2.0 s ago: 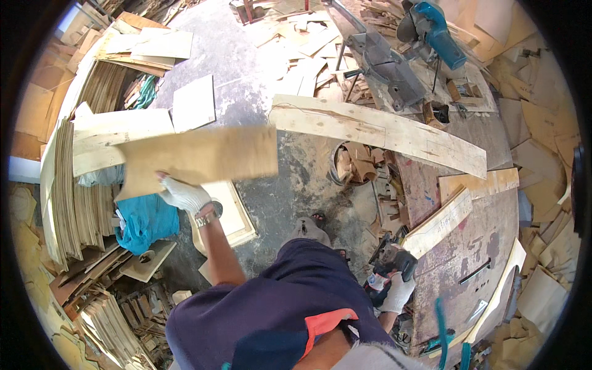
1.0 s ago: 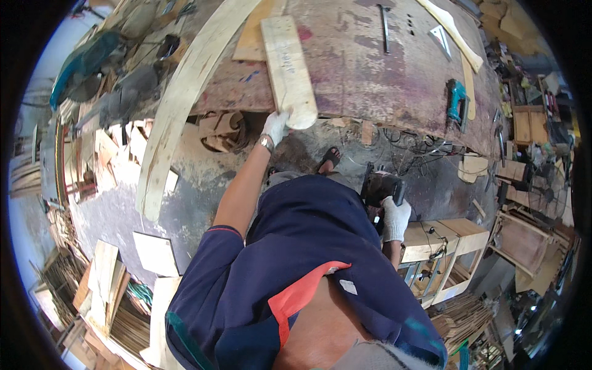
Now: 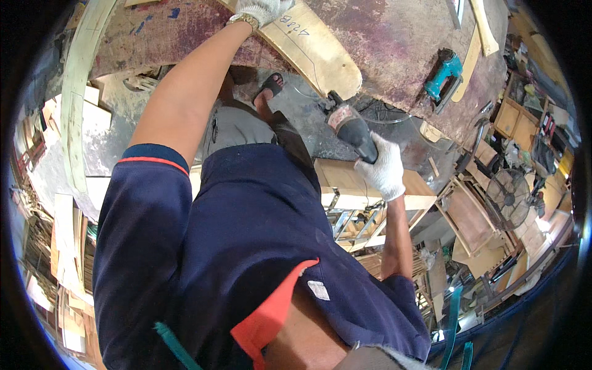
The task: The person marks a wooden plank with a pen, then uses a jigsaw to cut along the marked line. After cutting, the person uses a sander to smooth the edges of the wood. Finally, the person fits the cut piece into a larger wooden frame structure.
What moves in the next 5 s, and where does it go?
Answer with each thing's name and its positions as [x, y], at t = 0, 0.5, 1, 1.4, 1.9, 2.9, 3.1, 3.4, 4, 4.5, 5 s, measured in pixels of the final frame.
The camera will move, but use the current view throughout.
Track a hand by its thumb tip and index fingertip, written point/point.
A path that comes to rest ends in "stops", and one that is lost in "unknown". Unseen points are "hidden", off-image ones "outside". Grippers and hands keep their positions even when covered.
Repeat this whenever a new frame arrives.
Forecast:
plywood plank with rounded end and pen markings: [298, 35] [298, 39] [299, 39] [299, 39] [300, 36] [300, 49] stops
black electric jigsaw: [350, 126] [349, 117] [346, 118] [344, 117] [341, 116] [334, 129] [333, 128] [333, 128] [332, 125] [332, 122] [331, 119]
left hand: outside outside [290, 0]/outside outside [292, 2]/outside [291, 21]/outside stops
right hand: [357, 160]/[365, 142] [360, 148]/[365, 129] [354, 146]/[361, 128] [350, 145]/[358, 125] [342, 145]/[352, 125] [333, 156]/[345, 138] [330, 156]/[343, 139] [329, 157]/[344, 139] [330, 154]/[339, 138] [329, 151]/[340, 134] [330, 148]/[340, 132]

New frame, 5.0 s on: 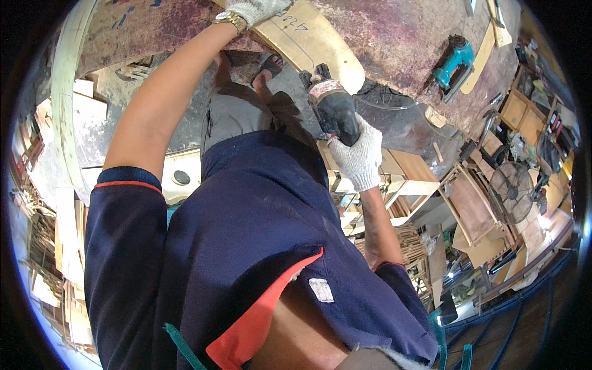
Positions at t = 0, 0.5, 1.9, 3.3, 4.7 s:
plywood plank with rounded end and pen markings: [293, 30] [294, 29] [280, 41] stops
black electric jigsaw: [332, 105] [331, 102] [325, 118] [326, 114] [332, 105]
right hand: [330, 137]/[341, 119] [329, 132]/[337, 114] [322, 147]/[331, 133] [321, 142]/[329, 129] [339, 137]/[346, 120]

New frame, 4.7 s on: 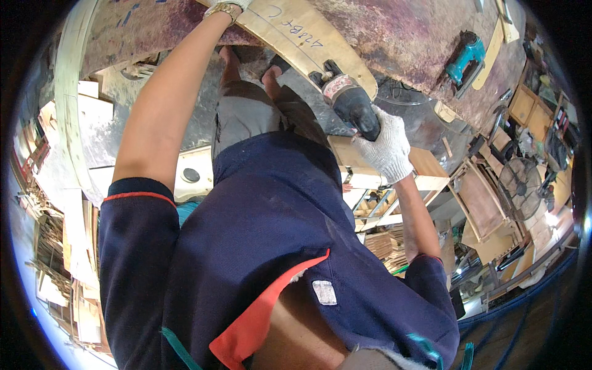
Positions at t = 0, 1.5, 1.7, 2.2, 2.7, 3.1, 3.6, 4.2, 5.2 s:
plywood plank with rounded end and pen markings: [296, 35] [302, 37] [302, 35] [298, 31] [298, 45] [299, 46] [301, 48] stops
black electric jigsaw: [349, 101] [341, 91] [341, 89] [338, 86] [346, 104] [344, 102] [341, 99] [337, 95] [332, 89]
right hand: [356, 134]/[363, 116] [356, 123]/[358, 102] [355, 122]/[356, 101] [351, 117]/[353, 98] [360, 139]/[362, 118] [358, 136]/[363, 118] [353, 135]/[359, 113] [353, 127]/[355, 110] [346, 122]/[351, 102]

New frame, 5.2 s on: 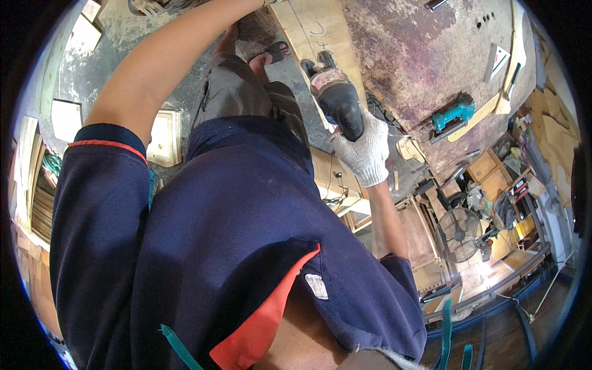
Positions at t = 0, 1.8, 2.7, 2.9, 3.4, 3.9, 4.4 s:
black electric jigsaw: [335, 97] [331, 99] [328, 88] [328, 86] [324, 80] [323, 82] [319, 79]
right hand: [336, 131]/[347, 115] [330, 134]/[342, 116] [330, 124]/[341, 106] [327, 123]/[339, 105] [325, 116]/[337, 97] [326, 122]/[342, 99] [331, 116]/[338, 98]

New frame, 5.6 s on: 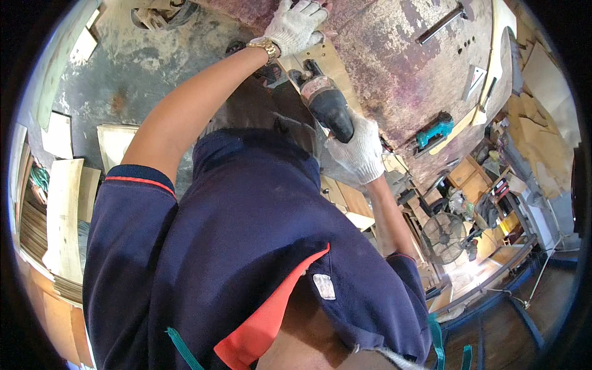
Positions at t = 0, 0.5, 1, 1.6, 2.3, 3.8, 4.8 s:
plywood plank with rounded end and pen markings: [330, 83] [330, 72] [335, 41] [316, 53] stops
black electric jigsaw: [325, 102] [328, 99] [357, 83] [350, 60] [335, 53] [337, 36] hidden
left hand: [322, 34]/[327, 3] [314, 32]/outside [329, 13]/outside [283, 19]/[245, 17] [335, 34]/[324, 32] [314, 118]/[306, 110] [331, 156]/[333, 153]
right hand: [327, 138]/[338, 118] [337, 129]/[343, 109] [372, 94]/[369, 79] [366, 66]/[363, 61] [350, 56]/[347, 56] [348, 32]/[348, 28] [301, 65]/[315, 29]

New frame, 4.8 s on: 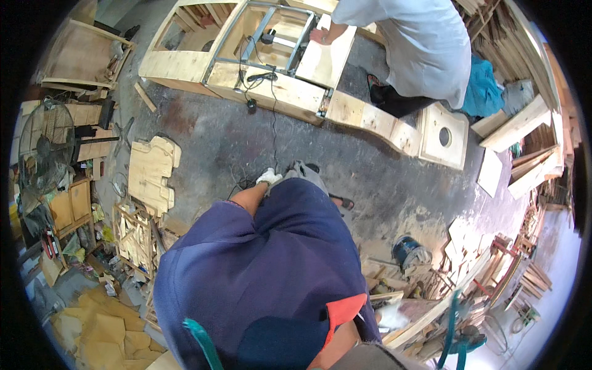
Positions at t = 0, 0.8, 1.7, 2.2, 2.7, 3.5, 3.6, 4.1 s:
left hand: [281, 177]/[270, 169] [269, 172]/[255, 167] [284, 107]/[280, 87] [296, 89]/[291, 73] stops
right hand: [401, 306]/[402, 319] [352, 194]/[358, 186] [323, 91]/[334, 85] [323, 101]/[330, 98] [324, 100]/[329, 96] [325, 96]/[327, 101] stops

